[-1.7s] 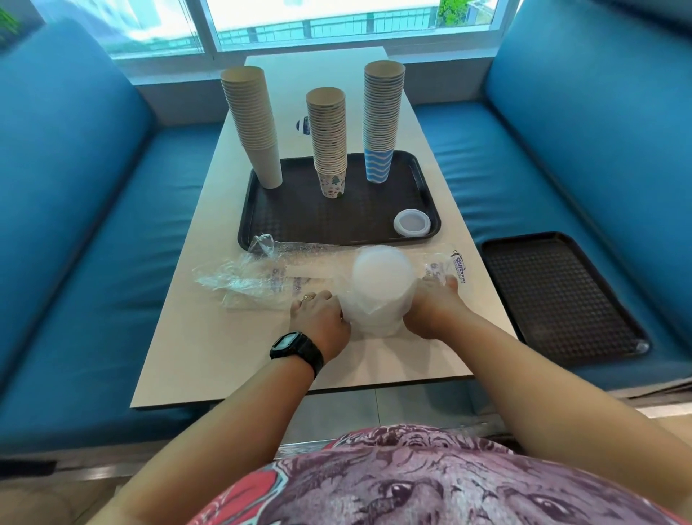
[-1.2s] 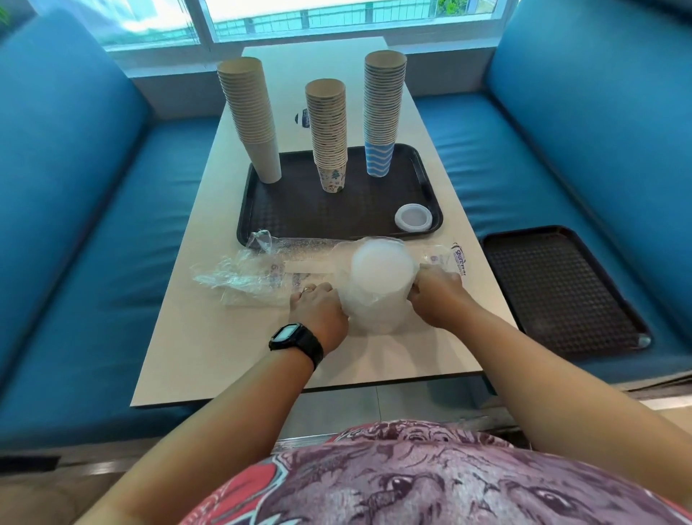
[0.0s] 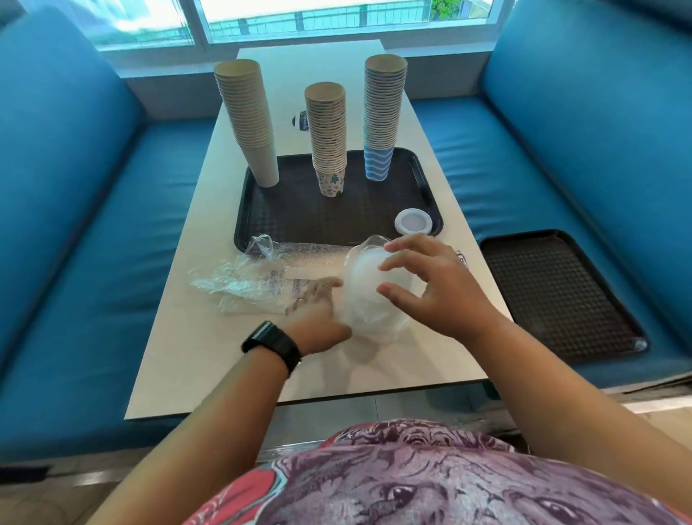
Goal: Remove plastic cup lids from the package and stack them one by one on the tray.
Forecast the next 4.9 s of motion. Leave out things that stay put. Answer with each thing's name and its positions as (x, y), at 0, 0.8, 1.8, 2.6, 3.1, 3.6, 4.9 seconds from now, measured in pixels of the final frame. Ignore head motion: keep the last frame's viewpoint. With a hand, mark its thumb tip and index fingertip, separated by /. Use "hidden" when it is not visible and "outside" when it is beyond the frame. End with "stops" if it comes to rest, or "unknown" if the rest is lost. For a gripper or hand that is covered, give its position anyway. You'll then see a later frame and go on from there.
stack of lids in clear plastic sleeve: (375, 292) (387, 285) (393, 279) (395, 270) (394, 267) (392, 267) (390, 273)
white plastic cup lid: hidden hidden (396, 267) (425, 182) (412, 215) (404, 221) hidden
left hand: (347, 328)/(340, 284) (405, 321)/(353, 247) (422, 289)/(358, 238) (424, 274)/(359, 235) (422, 275)/(361, 235) (422, 274)/(359, 235) (424, 281)/(346, 236)
right hand: (381, 282)/(381, 269) (379, 306)/(391, 258) (389, 296)/(366, 235) (408, 203)/(419, 169) (403, 229)/(419, 220) (397, 232)/(387, 208) (389, 240)/(387, 237)

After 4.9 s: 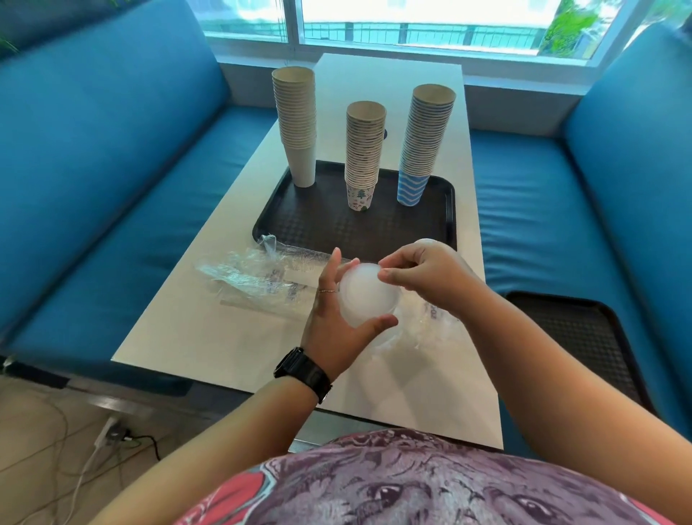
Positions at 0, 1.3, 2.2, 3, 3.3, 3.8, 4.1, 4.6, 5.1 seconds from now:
stack of lids in clear plastic sleeve: (369, 301) (370, 299) (367, 301) (354, 310) (356, 308) (365, 306) stops
white plastic cup lid: (369, 290) (428, 249) (428, 251) (426, 255) (426, 255) (426, 255) hidden hidden hidden
white plastic cup lid: hidden hidden hidden (355, 302) (359, 291) (433, 224) (437, 243) (426, 247) (426, 247)
left hand: (398, 319)/(338, 254) (395, 313)/(342, 251) (394, 325)/(340, 256) (386, 327)/(327, 260) (385, 323)/(330, 261) (388, 326)/(337, 263) stops
right hand: (377, 269)/(379, 265) (443, 261)/(436, 252) (431, 249)/(421, 241) (357, 328)/(332, 265) (358, 310)/(328, 251) (421, 242)/(442, 227) (429, 260)/(444, 251) (415, 256)/(428, 251) (419, 253)/(427, 252)

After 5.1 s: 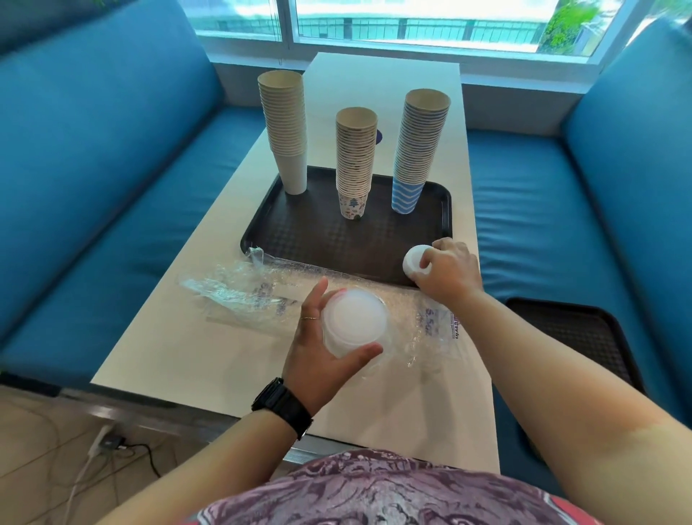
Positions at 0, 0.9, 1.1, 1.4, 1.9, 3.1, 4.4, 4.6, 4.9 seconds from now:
stack of lids in clear plastic sleeve: (355, 324) (341, 336) (340, 338) (344, 339) (351, 329) (353, 326) (333, 344) (334, 343) (348, 338)
white plastic cup lid: (419, 260) (413, 284) (413, 284) (413, 284) (413, 284) hidden hidden hidden hidden
white plastic cup lid: hidden (343, 330) (341, 328) (344, 317) (391, 267) (418, 256) (424, 272) stops
white plastic cup lid: hidden hidden hidden hidden hidden hidden (323, 351) (325, 349) (336, 329)
left hand: (379, 347)/(329, 281) (369, 353)/(328, 297) (371, 354)/(328, 298) (368, 356)/(328, 298) (369, 358)/(333, 304) (371, 357)/(333, 302) (371, 358)/(333, 307) (374, 359)/(327, 305) (369, 357)/(328, 302)
right hand: (412, 265)/(421, 264) (341, 355)/(312, 293) (337, 353)/(310, 291) (335, 341)/(307, 284) (381, 278)/(382, 244) (403, 268)/(410, 234) (328, 348)/(295, 291) (338, 339)/(295, 293) (332, 325)/(306, 265)

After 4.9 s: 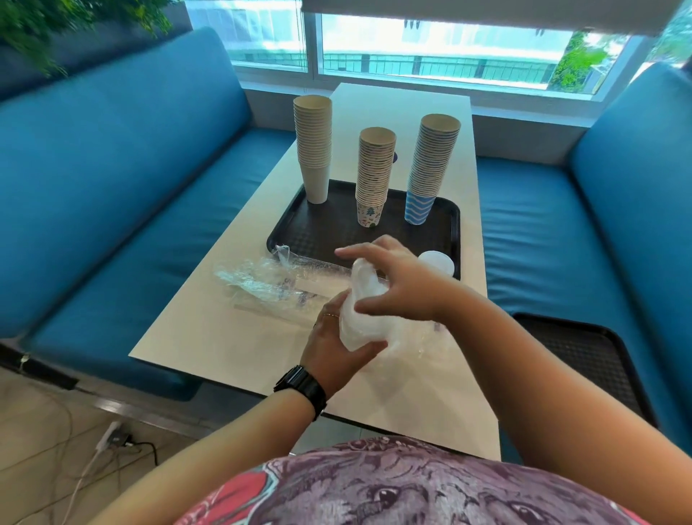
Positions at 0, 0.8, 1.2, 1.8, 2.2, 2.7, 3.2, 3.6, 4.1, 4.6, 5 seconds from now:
stack of lids in clear plastic sleeve: (363, 325) (370, 318) (371, 316) (371, 317) (370, 317) (378, 321) (375, 323) (364, 334) (366, 321) (378, 315) (379, 314)
white plastic cup lid: (365, 284) (442, 250) (429, 260) stops
white plastic cup lid: hidden hidden hidden hidden hidden hidden hidden (368, 319) (368, 311) (427, 241) (442, 247)
left hand: (382, 342)/(347, 292) (387, 343)/(349, 289) (387, 342)/(351, 289) (387, 342)/(354, 290) (385, 343)/(348, 288) (389, 352)/(356, 301) (386, 352)/(355, 311) (375, 363)/(339, 310) (397, 342)/(337, 273) (400, 341)/(354, 280) (405, 347)/(355, 278)
right hand: (353, 303)/(334, 251) (435, 269)/(432, 225) (424, 282)/(415, 247) (404, 259)/(409, 233) (385, 294)/(391, 291) (408, 312)/(403, 313) (374, 292)/(377, 258) (371, 339)/(347, 288) (365, 334)/(360, 281) (406, 262)/(417, 227) (427, 256)/(447, 249)

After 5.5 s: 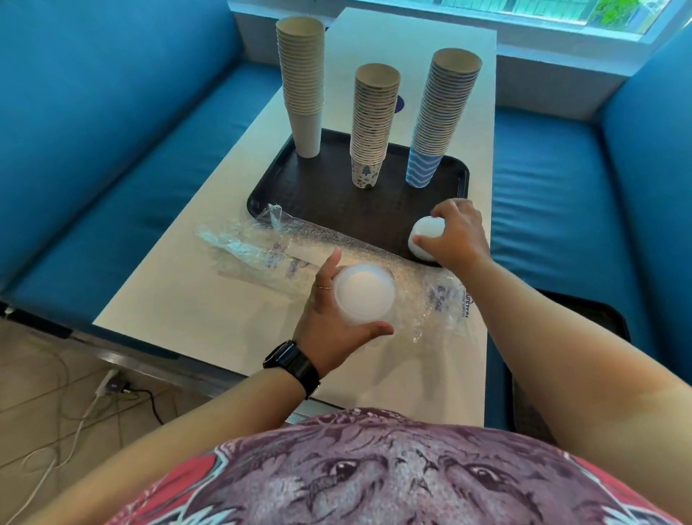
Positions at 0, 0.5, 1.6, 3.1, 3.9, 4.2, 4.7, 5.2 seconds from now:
stack of lids in clear plastic sleeve: (363, 294) (362, 298) (354, 303) (364, 299) (365, 296) (359, 302) (353, 306) (356, 307)
white plastic cup lid: hidden hidden (347, 301) (433, 230) (421, 237) stops
left hand: (390, 331)/(337, 251) (388, 333)/(339, 258) (382, 325)/(343, 266) stops
right hand: (416, 236)/(432, 212) (420, 256)/(407, 229) (348, 322)/(333, 265) (418, 248)/(437, 242) (379, 238)/(385, 225) (342, 317)/(342, 261) (347, 320)/(344, 264) (341, 312)/(341, 252)

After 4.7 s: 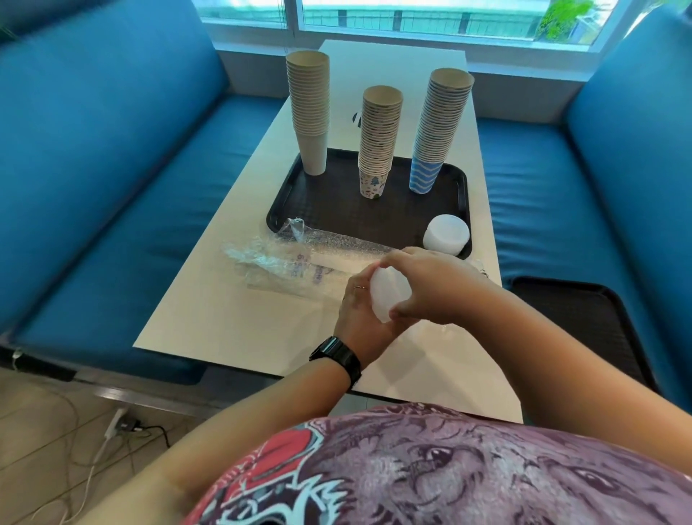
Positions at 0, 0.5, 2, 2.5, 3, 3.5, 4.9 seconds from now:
white plastic cup lid: (390, 289) (391, 281) (448, 224) (446, 226) (453, 226) (453, 226) hidden
white plastic cup lid: hidden hidden hidden hidden hidden (391, 290) (446, 224)
right hand: (387, 310)/(377, 261) (382, 303)/(374, 249) (438, 238)/(443, 211) (439, 245)/(440, 220) (404, 271)/(401, 240) (392, 312)/(370, 258) (435, 242)/(451, 234)

